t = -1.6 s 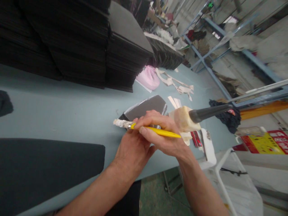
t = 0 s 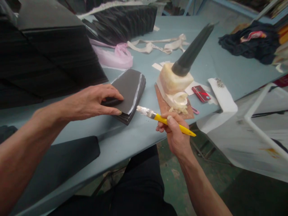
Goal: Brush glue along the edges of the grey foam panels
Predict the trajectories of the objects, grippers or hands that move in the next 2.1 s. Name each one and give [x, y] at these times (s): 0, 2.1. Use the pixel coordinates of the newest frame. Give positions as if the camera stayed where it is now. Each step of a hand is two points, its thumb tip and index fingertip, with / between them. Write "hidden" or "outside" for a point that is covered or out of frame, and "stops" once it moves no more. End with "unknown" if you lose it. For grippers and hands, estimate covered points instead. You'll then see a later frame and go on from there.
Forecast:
yellow-handled glue brush: [165, 121] [82, 160]
right hand: [166, 116]/[160, 118] [61, 170]/[61, 172]

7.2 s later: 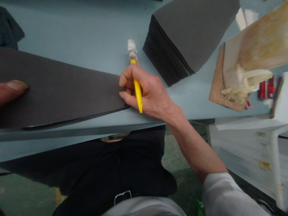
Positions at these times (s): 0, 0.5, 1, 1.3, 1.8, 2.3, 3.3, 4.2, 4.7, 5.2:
grey tapered foam panel: [56, 91] [54, 91] [68, 94] [69, 94] [70, 97] [72, 96] [72, 97] [74, 97] stops
right hand: [124, 95]/[123, 89] [126, 97]/[122, 93] [126, 99]/[123, 96] [125, 100]/[121, 97] [124, 100]/[122, 96] [125, 101]/[122, 95] stops

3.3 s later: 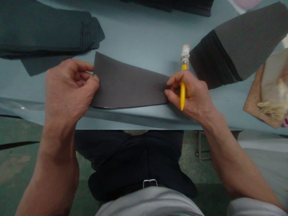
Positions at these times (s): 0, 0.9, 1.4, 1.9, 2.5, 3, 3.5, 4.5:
yellow-handled glue brush: [184, 77] [184, 77] [184, 77] [184, 77] [183, 78] [181, 80] [182, 80] [175, 86]
left hand: [97, 77]/[96, 68] [98, 83]/[96, 72] [99, 82]/[98, 72] [99, 85]/[96, 72] [100, 87]/[95, 70] [97, 86]/[98, 77] [99, 84]/[98, 76] [100, 90]/[110, 78]
right hand: [167, 94]/[167, 88] [166, 94]/[166, 88] [167, 94]/[167, 87] [166, 94]/[167, 87] [166, 95]/[166, 88] [165, 93]/[165, 88] [166, 90]/[166, 88] [166, 91]/[161, 95]

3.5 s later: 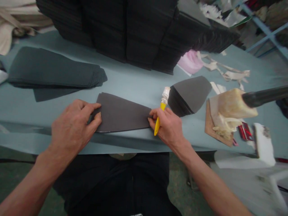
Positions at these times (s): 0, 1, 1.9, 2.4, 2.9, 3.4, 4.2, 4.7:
yellow-handled glue brush: [161, 112] [156, 115] [157, 113] [170, 124] [180, 131] [166, 128] [135, 98] [127, 101]
grey tapered foam panel: [124, 115] [125, 112] [133, 118] [141, 116] [132, 114] [134, 115] [122, 110] [129, 114]
left hand: [99, 112]/[99, 105] [99, 116]/[108, 107] [104, 119]/[106, 106] [99, 126]/[101, 107] [102, 127]/[106, 112] [106, 128]/[109, 116] [105, 129]/[109, 119] [108, 120]/[111, 110]
right hand: [151, 118]/[151, 116] [150, 119]/[147, 121] [152, 118]/[146, 116] [159, 128]/[154, 126] [178, 128]/[162, 124] [154, 130]/[151, 127] [125, 105]/[125, 98] [120, 104]/[117, 100]

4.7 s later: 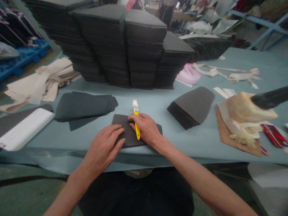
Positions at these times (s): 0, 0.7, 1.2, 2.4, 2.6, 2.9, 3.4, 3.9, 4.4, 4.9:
yellow-handled glue brush: [137, 119] [142, 114] [134, 124] [154, 126] [156, 128] [157, 132] [162, 147] [174, 132] [180, 133] [185, 139]
left hand: [123, 139]/[125, 130] [134, 129]/[131, 116] [128, 127]/[126, 115] [102, 121]/[107, 110] [100, 132]/[100, 120] [94, 144]/[96, 134] [116, 152]/[121, 147] [145, 144]/[146, 142] [149, 138]/[148, 138] [146, 133]/[147, 131]
right hand: [131, 123]/[129, 120] [140, 120]/[133, 115] [126, 132]/[125, 125] [141, 137]/[143, 126] [144, 140]/[144, 129] [146, 143]/[145, 135] [166, 165]/[154, 149] [191, 127]/[178, 131] [197, 128]/[185, 134] [192, 145]/[183, 146]

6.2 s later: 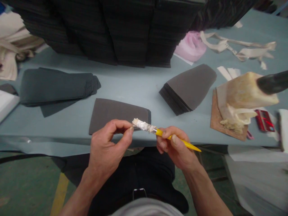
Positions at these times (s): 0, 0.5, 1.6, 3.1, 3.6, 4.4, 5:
yellow-handled glue brush: [165, 134] [165, 136] [166, 139] [166, 131] [166, 131] [166, 133] [165, 141]
left hand: [128, 128]/[130, 130] [131, 131]/[132, 128] [129, 132]/[132, 134] [136, 133]/[139, 132] [139, 135]/[142, 135] [137, 138]/[140, 139] [116, 134]/[118, 135]
right hand: [173, 137]/[161, 141] [175, 133]/[162, 138] [169, 136]/[158, 139] [176, 122]/[166, 127] [173, 122]/[166, 128] [174, 124]/[167, 130] [177, 135]/[167, 138]

